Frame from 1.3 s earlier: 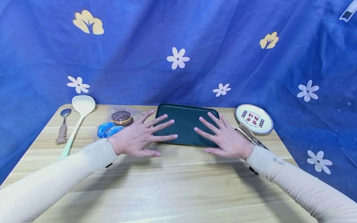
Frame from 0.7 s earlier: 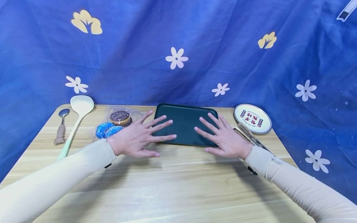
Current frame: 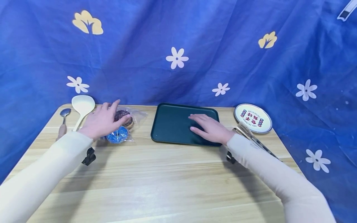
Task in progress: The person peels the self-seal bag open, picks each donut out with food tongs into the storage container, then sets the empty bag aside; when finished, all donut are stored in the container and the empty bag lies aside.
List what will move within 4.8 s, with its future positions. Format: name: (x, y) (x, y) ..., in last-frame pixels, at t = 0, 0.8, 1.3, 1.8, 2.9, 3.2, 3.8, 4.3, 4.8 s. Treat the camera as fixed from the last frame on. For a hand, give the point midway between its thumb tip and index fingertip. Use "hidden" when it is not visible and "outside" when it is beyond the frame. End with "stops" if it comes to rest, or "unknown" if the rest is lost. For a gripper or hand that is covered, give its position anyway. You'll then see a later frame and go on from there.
clear plastic self-seal bag: (123, 125) (121, 128) (121, 135) (124, 143) (127, 149) stops
chocolate sprinkled donut: (122, 116) (124, 122) (120, 131) (124, 139) (127, 146) stops
chocolate sprinkled donut: (127, 124) (128, 130) (125, 140) (129, 148) (131, 155) stops
left hand: (116, 108) (115, 122) (112, 131) (116, 139) (128, 130) (129, 131) (132, 132) stops
right hand: (180, 123) (142, 117) (136, 121) (132, 125) (139, 135) (140, 135) (138, 128) stops

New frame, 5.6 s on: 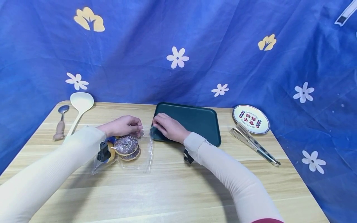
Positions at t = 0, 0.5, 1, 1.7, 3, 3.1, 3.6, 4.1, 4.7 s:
right hand: (144, 126) (143, 126) (140, 131) (144, 130) (145, 139) (145, 139) (149, 142) (150, 142) (145, 146)

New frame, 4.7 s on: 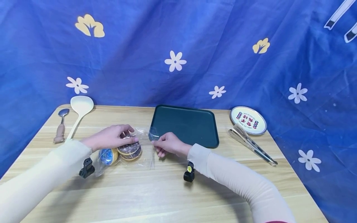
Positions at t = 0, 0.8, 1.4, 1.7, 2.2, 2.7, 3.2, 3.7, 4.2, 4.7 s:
left hand: (126, 137) (126, 138) (126, 137) (126, 137) (126, 138) (125, 138) (121, 136) (108, 140) stops
right hand: (144, 147) (149, 152) (144, 156) (144, 159) (150, 160) (151, 148) (143, 152) stops

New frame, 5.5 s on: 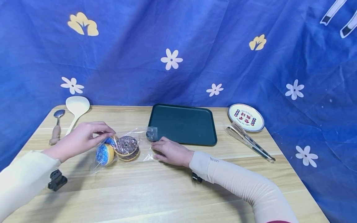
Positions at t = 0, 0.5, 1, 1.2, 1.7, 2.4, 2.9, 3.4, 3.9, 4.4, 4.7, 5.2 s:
metal food tongs: (249, 141) (249, 141) (249, 141) (249, 141) (249, 141) (246, 139) (246, 139) (240, 130) (208, 133) (178, 137) (171, 138) (168, 137)
right hand: (142, 153) (142, 152) (145, 151) (150, 150) (194, 143) (244, 145) (245, 148) (240, 138) (208, 138) (182, 139) (174, 140) (170, 139)

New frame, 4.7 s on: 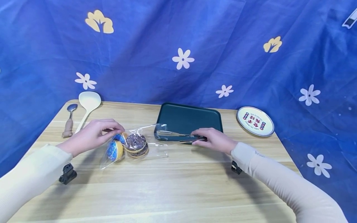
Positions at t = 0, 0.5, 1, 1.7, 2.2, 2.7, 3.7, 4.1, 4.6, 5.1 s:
metal food tongs: (180, 138) (177, 136) (184, 132) (174, 138) (164, 140) (165, 140) (197, 132) (206, 121) (197, 116) (194, 116)
chocolate sprinkled donut: (136, 142) (136, 142) (136, 142) (136, 142) (136, 142) (135, 143) (169, 130) (180, 115) (175, 110) (174, 110)
right hand: (182, 140) (178, 138) (187, 134) (175, 139) (167, 141) (169, 141) (200, 136) (207, 128) (196, 121) (193, 121)

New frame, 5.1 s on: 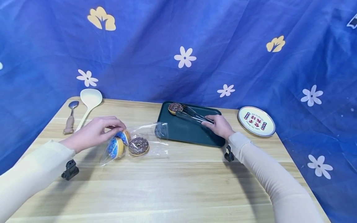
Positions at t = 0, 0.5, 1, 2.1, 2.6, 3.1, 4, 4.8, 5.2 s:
metal food tongs: (195, 115) (196, 116) (197, 116) (170, 141) (165, 144) (167, 145) (203, 133) (222, 122) (220, 122)
chocolate sprinkled donut: (138, 146) (138, 146) (138, 146) (138, 146) (137, 147) (138, 146) (176, 129) (201, 113) (200, 113)
right hand: (194, 120) (196, 120) (198, 123) (174, 142) (169, 144) (170, 144) (205, 137) (222, 128) (219, 128)

